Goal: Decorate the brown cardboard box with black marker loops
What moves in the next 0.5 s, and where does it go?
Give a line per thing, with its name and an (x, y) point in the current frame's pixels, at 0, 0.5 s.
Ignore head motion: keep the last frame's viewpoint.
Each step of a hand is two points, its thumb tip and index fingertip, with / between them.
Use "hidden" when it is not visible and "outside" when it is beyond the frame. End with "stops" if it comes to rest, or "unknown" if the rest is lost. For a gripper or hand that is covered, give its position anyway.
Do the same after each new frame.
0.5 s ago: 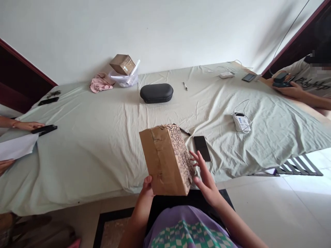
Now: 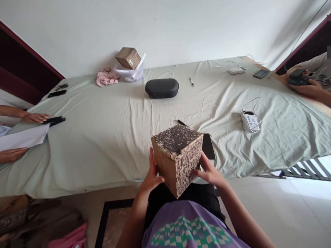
brown cardboard box with black loops: (177, 158) (188, 151)
left hand: (165, 174)/(154, 147) (178, 178)/(161, 148)
right hand: (191, 171)/(190, 149) (193, 166)/(194, 154)

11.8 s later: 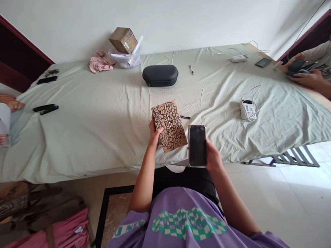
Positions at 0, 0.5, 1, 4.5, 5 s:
brown cardboard box with black loops: hidden hidden (180, 131) (177, 143) (182, 132)
black smartphone: (198, 145) (203, 134) stops
right hand: (204, 139)/(195, 138) (205, 131)/(206, 127) (190, 138)/(184, 134) (193, 149)/(185, 138) unknown

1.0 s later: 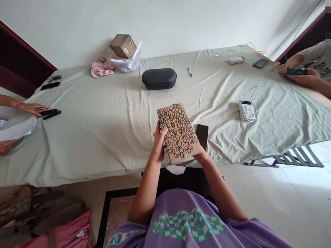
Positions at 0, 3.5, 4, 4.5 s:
brown cardboard box with black loops: (179, 133) (176, 145) (180, 134) (178, 135)
right hand: (190, 139)/(184, 136) (192, 151)/(184, 140) unknown

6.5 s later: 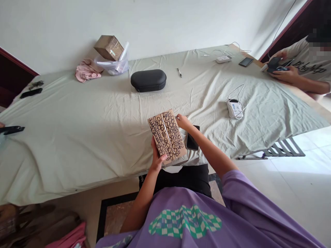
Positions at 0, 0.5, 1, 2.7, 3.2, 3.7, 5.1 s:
brown cardboard box with black loops: (167, 137) (167, 136) (167, 135) (167, 132) (167, 132) (166, 132) (160, 132)
black marker: (177, 119) (179, 118) (181, 124) (194, 151) (195, 150) (193, 149) (174, 127)
left hand: (166, 154)/(154, 136) (165, 153)/(156, 136) (165, 153)/(155, 134) (165, 149)/(155, 134) (164, 150)/(156, 135) (163, 150)/(156, 137) (157, 150)/(153, 138)
right hand: (177, 119)/(175, 118) (179, 122)/(175, 120) (181, 125)/(179, 127) (184, 146)/(183, 145) (183, 149)/(185, 152) (182, 146)/(184, 149) (178, 130)/(175, 126)

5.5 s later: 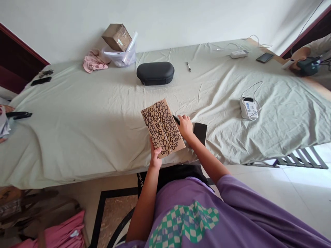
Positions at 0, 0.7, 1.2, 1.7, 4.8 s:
brown cardboard box with black loops: (163, 128) (164, 130) (170, 130) (172, 132) (172, 128)
black marker: (177, 121) (187, 123) hidden hidden hidden
black smartphone: (200, 134) (200, 134) (200, 134) (199, 135) (201, 158)
left hand: (159, 146)/(155, 134) (160, 149)/(155, 135) (165, 149)/(157, 132) (167, 150)/(157, 132) (164, 145)/(159, 128)
right hand: (176, 121)/(177, 118) (190, 116)/(184, 122) (184, 116)/(181, 125) (188, 136)/(200, 126) (211, 146)/(197, 143)

